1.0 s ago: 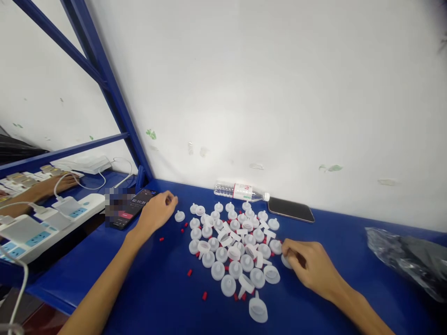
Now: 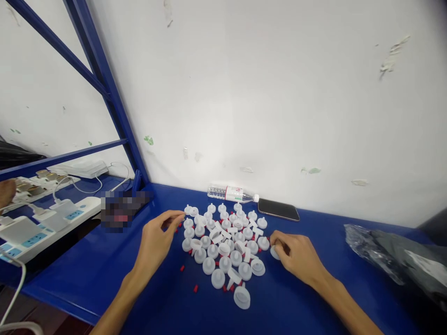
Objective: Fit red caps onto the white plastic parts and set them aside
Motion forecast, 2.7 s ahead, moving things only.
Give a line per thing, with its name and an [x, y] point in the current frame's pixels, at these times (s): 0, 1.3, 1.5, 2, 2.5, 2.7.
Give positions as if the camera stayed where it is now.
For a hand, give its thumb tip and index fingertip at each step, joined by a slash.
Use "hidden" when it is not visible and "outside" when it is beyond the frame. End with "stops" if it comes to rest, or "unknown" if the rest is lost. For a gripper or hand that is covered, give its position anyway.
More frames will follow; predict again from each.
white plastic nozzle: [275, 251] hidden hidden [258, 235] [256, 239] [261, 238]
left hand: [184, 216]/[185, 215] [263, 245]/[262, 243] [264, 244]/[262, 242] [259, 238]/[260, 237] [265, 251]/[263, 231] [266, 254]/[266, 229]
right hand: [276, 242]/[271, 245] [254, 249]/[251, 244] [255, 246]/[252, 242] [262, 240]/[256, 237] [265, 240]/[257, 236] [268, 237]/[258, 235]

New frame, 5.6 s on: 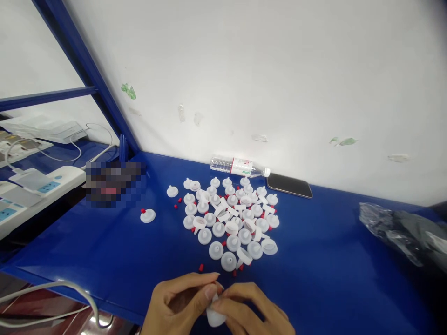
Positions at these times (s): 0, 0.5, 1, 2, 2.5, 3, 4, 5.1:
white plastic nozzle: [215, 314] [156, 234] [160, 230] stops
white plastic nozzle: [244, 256] [244, 254] [257, 258] [255, 273] [255, 275] [257, 275] [241, 294] [154, 247]
small red cap: [201, 268] [201, 268] [201, 268] [201, 268] [201, 268] [201, 268] hidden [147, 244]
left hand: [217, 283]/[221, 278] [156, 231]/[154, 225] [186, 254]/[183, 241] [241, 327]/[240, 307] [235, 280]/[234, 286] [187, 244]/[190, 274] [228, 269]/[234, 270] [153, 251]/[143, 229]

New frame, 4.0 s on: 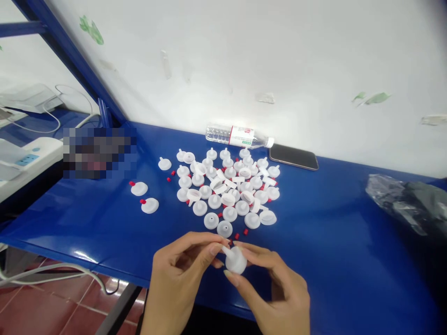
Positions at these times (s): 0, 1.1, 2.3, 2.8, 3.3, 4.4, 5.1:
white plastic nozzle: [235, 260] [150, 220] [147, 220] [147, 220] hidden [126, 211] [126, 211]
white plastic nozzle: [224, 229] [223, 228] hidden [161, 221] hidden [144, 208] [144, 208]
white plastic nozzle: [211, 221] [211, 221] [211, 221] [211, 221] [211, 221] [228, 245] [212, 252]
small red cap: hidden [139, 216] [117, 208] stops
small red cap: [230, 242] hidden hidden hidden hidden [138, 205] [138, 205]
small red cap: [237, 236] [237, 236] [237, 236] [237, 236] [237, 237] hidden [218, 249]
left hand: [221, 241]/[226, 242] [142, 224]/[129, 203] unknown
right hand: [231, 272]/[240, 260] [234, 232]/[225, 229] unknown

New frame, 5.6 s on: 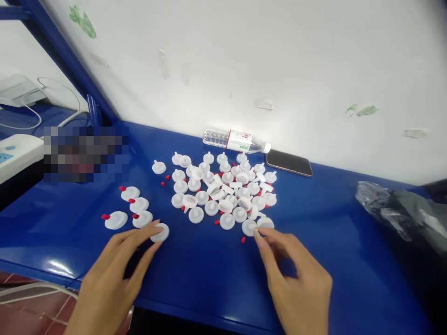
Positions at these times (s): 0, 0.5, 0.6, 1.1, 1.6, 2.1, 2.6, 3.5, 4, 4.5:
white plastic nozzle: [160, 233] [149, 227] stops
white plastic nozzle: [249, 227] [244, 237] [224, 254] [204, 251] [206, 248] [206, 248] [207, 252] [206, 253] [156, 242] [152, 233]
white plastic nozzle: [265, 223] [265, 223] [265, 223] [265, 223] [265, 223] [265, 223] [265, 223] [265, 223] [260, 224] [265, 244]
small red cap: [186, 245] [143, 224] stops
small red cap: [243, 240] [243, 240] [243, 240] [243, 238] [233, 248] [225, 250] [216, 252] [208, 253] [178, 242] [146, 231]
left hand: [160, 245]/[162, 225] [149, 251]/[142, 229] [187, 270]/[180, 237] [209, 254]/[211, 237] [206, 255]/[210, 233] [206, 255]/[211, 238] [205, 259]/[213, 242] [197, 267]/[208, 240] [153, 247]/[151, 239] [169, 251]/[170, 232]
right hand: [261, 239]/[258, 235] [254, 244]/[250, 244] [235, 261]/[231, 264] [245, 238]/[244, 237] [233, 249]/[230, 245] [224, 253]/[215, 252] [224, 254]/[210, 250] [213, 254]/[206, 245] [261, 228]/[267, 216] [264, 243]/[262, 243]

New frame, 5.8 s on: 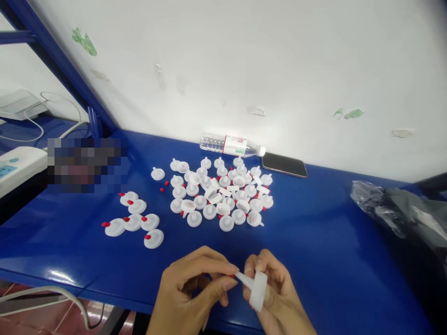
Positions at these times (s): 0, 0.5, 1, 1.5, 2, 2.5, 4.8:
white plastic nozzle: [154, 238] [154, 238] [154, 238] [122, 239] stops
white plastic nozzle: [256, 289] [250, 295] [185, 247] [145, 228] [145, 224] stops
white plastic nozzle: [254, 219] [254, 219] [254, 219] [254, 219] [263, 245] [267, 250] [150, 241]
white plastic nozzle: [239, 216] [239, 216] [239, 216] [239, 216] [239, 216] [239, 216] [256, 247]
small red cap: [231, 275] [230, 278] [177, 248] [138, 227] [140, 221] stops
left hand: [235, 277]/[240, 276] [234, 280]/[241, 276] [175, 254]/[177, 246] [143, 228]/[136, 213] [183, 226]/[186, 219] [184, 216]/[186, 213] [152, 255]/[138, 233]
right hand: [267, 298]/[255, 277] [254, 305]/[248, 279] [252, 258]/[253, 254] [252, 233]/[253, 213] [261, 251]/[266, 249] [261, 256]/[269, 228] [268, 254]/[263, 254]

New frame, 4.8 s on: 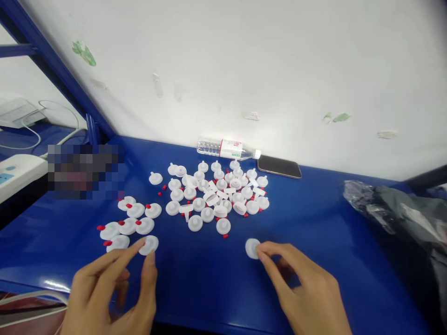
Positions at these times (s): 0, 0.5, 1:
white plastic nozzle: [253, 248] [254, 259] [252, 257]
left hand: [151, 259]/[137, 236] [223, 242]/[228, 231] [222, 239]/[226, 230]
right hand: [264, 254]/[260, 254] [249, 265]/[253, 248] [251, 264]/[250, 246]

